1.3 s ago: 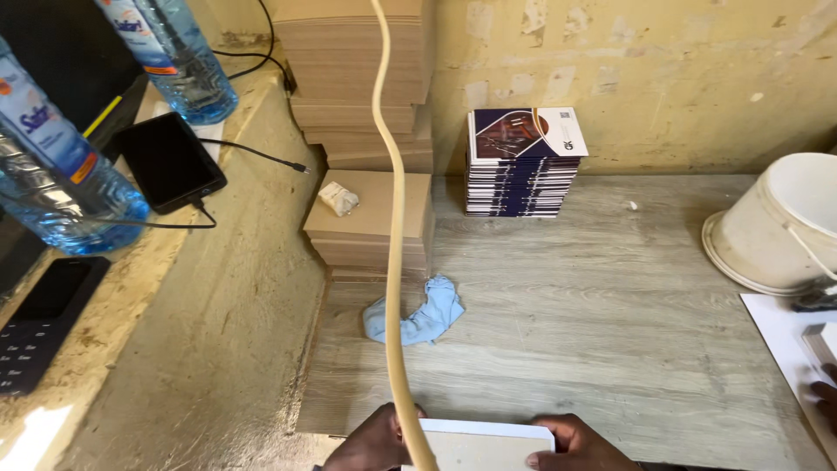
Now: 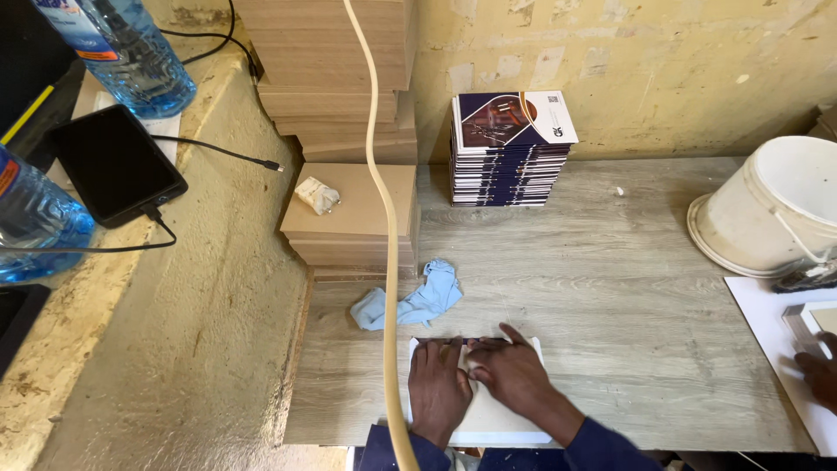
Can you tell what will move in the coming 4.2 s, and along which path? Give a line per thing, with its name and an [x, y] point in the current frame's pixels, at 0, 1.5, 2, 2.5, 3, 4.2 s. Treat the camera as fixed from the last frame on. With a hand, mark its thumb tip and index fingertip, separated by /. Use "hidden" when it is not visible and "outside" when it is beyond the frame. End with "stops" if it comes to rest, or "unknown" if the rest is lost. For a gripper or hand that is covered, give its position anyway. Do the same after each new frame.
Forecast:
cardboard book cover with navy and white paper edges: [476, 391] [481, 389] [476, 390] [489, 407] [507, 431] [482, 394]
light blue cloth: [413, 301] [457, 318] [381, 312] [394, 311] stops
left hand: [459, 379]/[459, 344] [456, 374]/[456, 363] [484, 393]/[473, 399] unknown
right hand: [471, 381]/[472, 365] [483, 352]/[486, 353] [413, 339]/[402, 334] [543, 387]/[535, 346] [542, 404]/[550, 397] [459, 369]/[465, 366]

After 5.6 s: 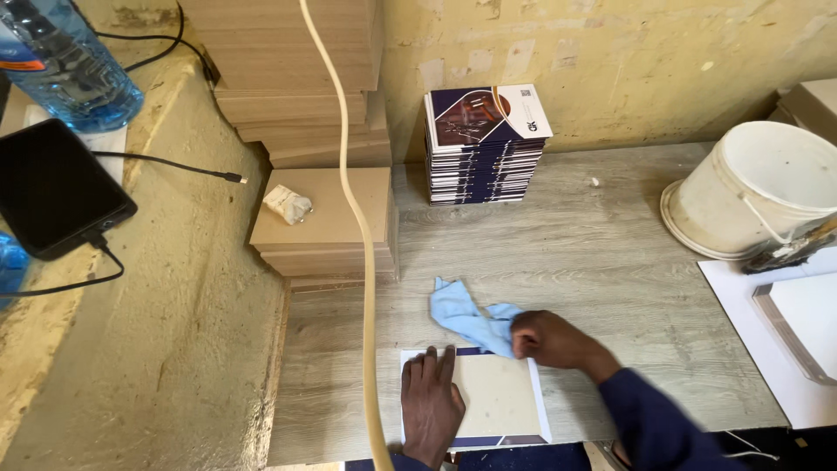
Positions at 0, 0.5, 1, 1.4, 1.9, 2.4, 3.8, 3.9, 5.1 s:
cardboard book cover with navy and white paper edges: [473, 398] [472, 396] [482, 428] [484, 430] [485, 425] [479, 426] [464, 399] [464, 403] [467, 415]
light blue cloth: [471, 318] [423, 315] [374, 312] [374, 312] [374, 312] [374, 312] [374, 312] [374, 312] [447, 333]
left hand: [447, 388]/[450, 349] [455, 388]/[451, 358] [486, 465]/[449, 448] [465, 436]/[462, 417] [438, 397]/[437, 391] [441, 390]/[432, 379] [413, 345]/[426, 340] [416, 356]/[425, 347] [455, 390]/[450, 378]
right hand: [513, 357]/[516, 361] [469, 346]/[468, 353] [488, 376]/[496, 376] [510, 372]/[509, 379] [508, 370]/[507, 362] [520, 362]/[516, 366] [466, 362]/[474, 336] [463, 363]/[472, 343] [498, 356]/[495, 364]

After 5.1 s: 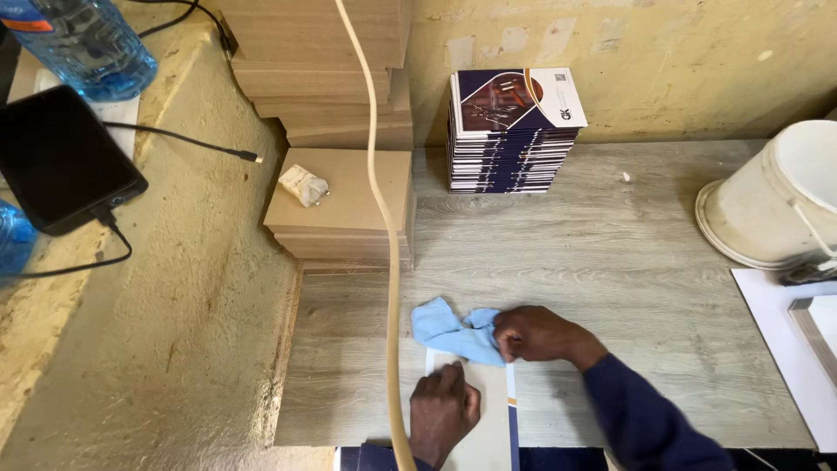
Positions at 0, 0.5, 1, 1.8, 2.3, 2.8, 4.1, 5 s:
cardboard book cover with navy and white paper edges: [472, 416] [483, 428] [497, 443] [482, 431] [480, 428] [498, 435] [472, 400] [468, 402]
light blue cloth: [456, 331] [384, 294] [384, 294] [384, 294] [384, 294] [384, 294] [384, 294] [459, 318]
right hand: [508, 357]/[504, 366] [430, 438]/[411, 401] [516, 380]/[497, 387] [517, 371]/[514, 362] [530, 366]/[527, 382] [548, 362]/[540, 370] [491, 372]/[487, 350] [507, 345]/[501, 359]

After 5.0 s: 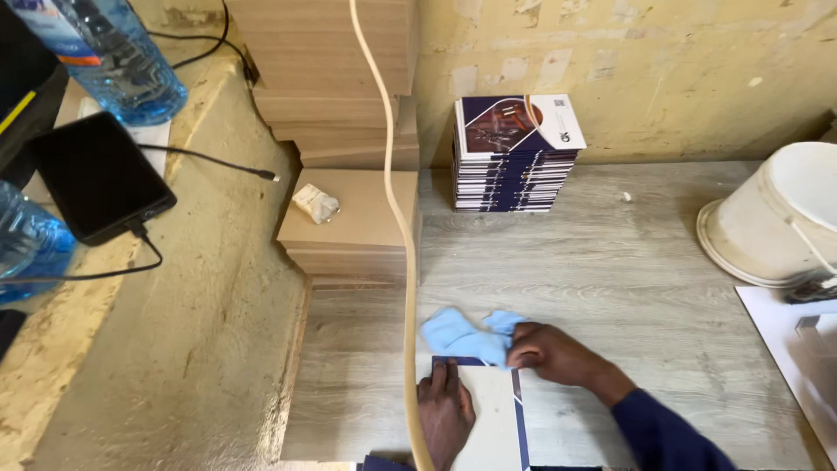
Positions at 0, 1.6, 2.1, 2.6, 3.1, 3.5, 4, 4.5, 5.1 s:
cardboard book cover with navy and white paper edges: [479, 421] [538, 148] [547, 203] [552, 128] [520, 119] stops
light blue cloth: [468, 336] [407, 322] stops
cardboard book cover with white paper edges: hidden hidden hidden hidden hidden [736, 310] [663, 347] outside [490, 399]
right hand: [516, 364]/[511, 377] [515, 191]/[505, 207] [529, 275]/[515, 306] [529, 154]/[519, 173] [520, 253]/[495, 278] [657, 429]/[649, 396] [716, 430]/[673, 394] [544, 444]/[527, 435] [469, 383]/[481, 347]

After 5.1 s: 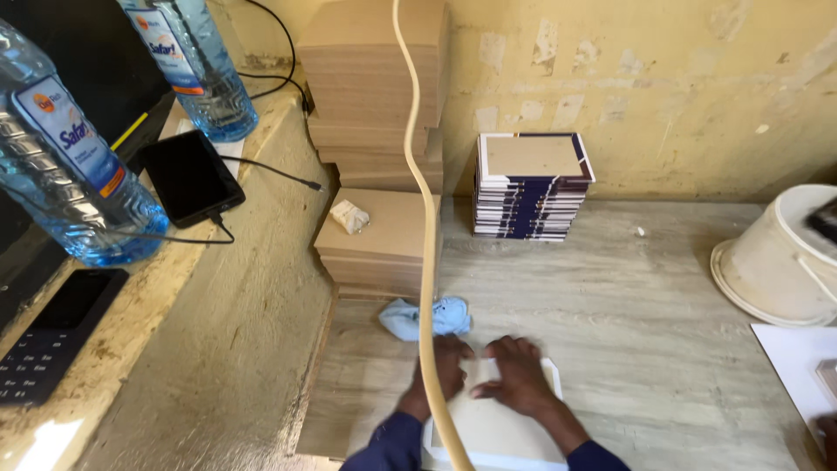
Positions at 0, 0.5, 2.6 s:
left hand: [480, 390]/[474, 363] [490, 395]/[483, 362] outside/[474, 464]
right hand: [475, 401]/[489, 368] [494, 403]/[491, 370] [549, 399]/[555, 407]

